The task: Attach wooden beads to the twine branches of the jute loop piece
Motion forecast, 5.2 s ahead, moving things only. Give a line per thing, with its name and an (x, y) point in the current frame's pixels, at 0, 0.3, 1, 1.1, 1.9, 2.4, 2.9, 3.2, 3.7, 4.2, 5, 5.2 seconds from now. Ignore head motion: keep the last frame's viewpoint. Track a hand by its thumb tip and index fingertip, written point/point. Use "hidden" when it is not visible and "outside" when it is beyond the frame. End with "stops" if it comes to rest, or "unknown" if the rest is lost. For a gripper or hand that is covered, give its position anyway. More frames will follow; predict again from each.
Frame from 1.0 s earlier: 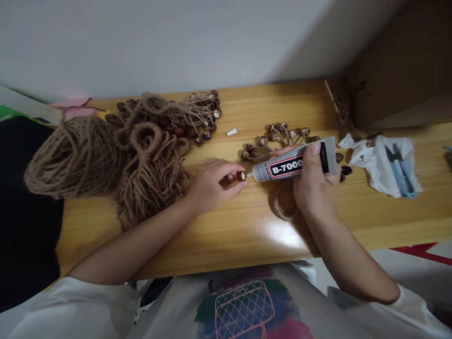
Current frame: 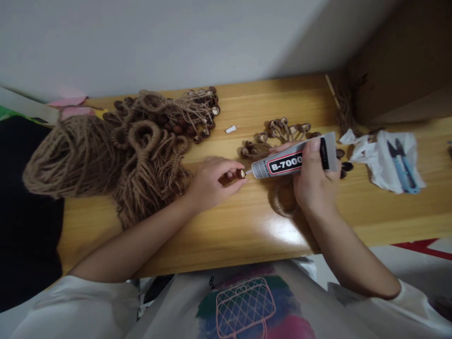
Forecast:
right hand: (314, 140)/(281, 146) (313, 140)/(279, 147) (311, 142)/(274, 149) stops

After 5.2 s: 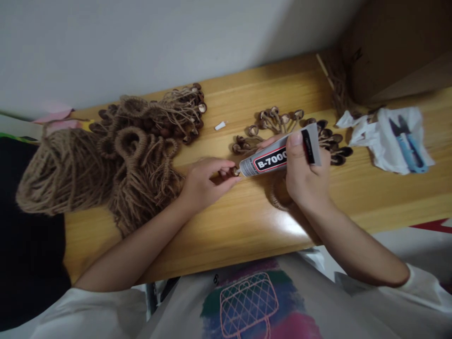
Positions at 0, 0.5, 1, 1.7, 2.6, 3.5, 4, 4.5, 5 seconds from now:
B-7000 glue tube: (279, 154) (283, 153) (284, 152) (284, 151) (303, 139) (301, 144) stops
small white glue cap: (220, 125) (220, 125) (220, 125) (220, 125) (220, 125) (220, 125) (220, 125) (219, 126) (233, 172)
left hand: (238, 177)/(236, 169) (239, 177)/(236, 169) (238, 178)/(236, 168) (238, 177)/(236, 169) (239, 178)/(237, 169) (241, 182)/(241, 175) (227, 161)/(230, 156) (218, 126)/(218, 131) (230, 175)/(232, 173)
right hand: (295, 134)/(261, 142) (300, 131)/(264, 143) (300, 130)/(266, 141) (304, 128)/(274, 141) (328, 116)/(309, 123) (319, 108)/(303, 125) (315, 107)/(299, 129) (312, 105)/(298, 131) (314, 106)/(301, 131)

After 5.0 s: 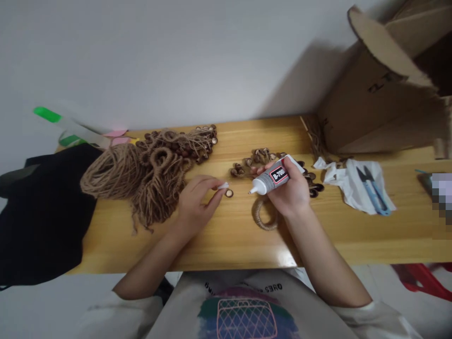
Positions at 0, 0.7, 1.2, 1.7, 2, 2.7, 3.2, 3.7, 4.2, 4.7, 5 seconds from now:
B-7000 glue tube: (276, 175) (271, 179) stops
small white glue cap: (225, 186) (232, 202) stops
left hand: (222, 187)/(224, 186) (229, 206)/(229, 204) stops
right hand: (284, 152)/(273, 165) (280, 155)/(269, 170) (279, 157)/(266, 172) (280, 156)/(265, 172) (279, 156)/(267, 172) (276, 157)/(267, 172) (276, 156)/(267, 173) stops

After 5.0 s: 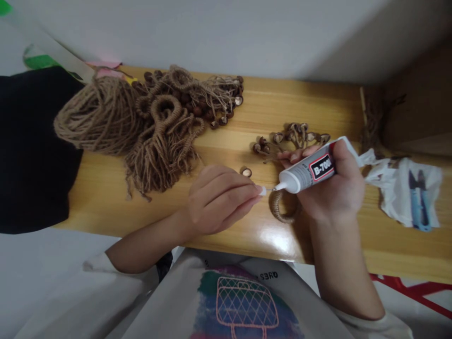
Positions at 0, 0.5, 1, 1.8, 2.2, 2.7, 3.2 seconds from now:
B-7000 glue tube: (316, 168) (316, 168) (316, 167) (315, 166) (314, 165) (313, 166) (306, 166)
small white glue cap: (263, 191) (263, 191) (262, 191) (260, 187) (259, 186) (259, 185) (248, 183)
left hand: (257, 196)/(261, 194) (257, 196)/(260, 194) (257, 196)/(260, 194) (253, 190)/(257, 191) (251, 189)/(257, 192) (252, 190)/(258, 193) (273, 188)/(275, 166)
right hand: (341, 137)/(318, 155) (342, 137)/(314, 156) (344, 136)/(314, 156) (344, 138)/(314, 153) (342, 136)/(314, 153) (340, 137)/(312, 153) (336, 134)/(298, 151)

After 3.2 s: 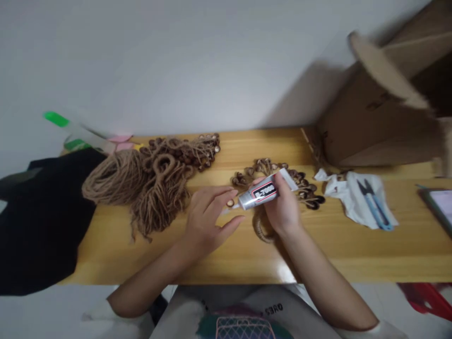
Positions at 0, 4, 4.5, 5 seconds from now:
B-7000 glue tube: (266, 191) (272, 143) stops
small white glue cap: (227, 210) (244, 147) stops
right hand: (276, 168)/(259, 181) (284, 163)/(252, 184) stops

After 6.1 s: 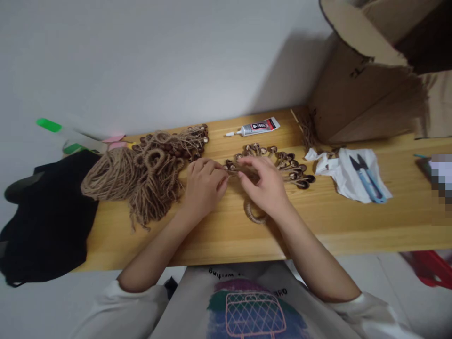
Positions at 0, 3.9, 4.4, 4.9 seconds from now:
right hand: (242, 171)/(238, 166) (231, 178)/(229, 179) stops

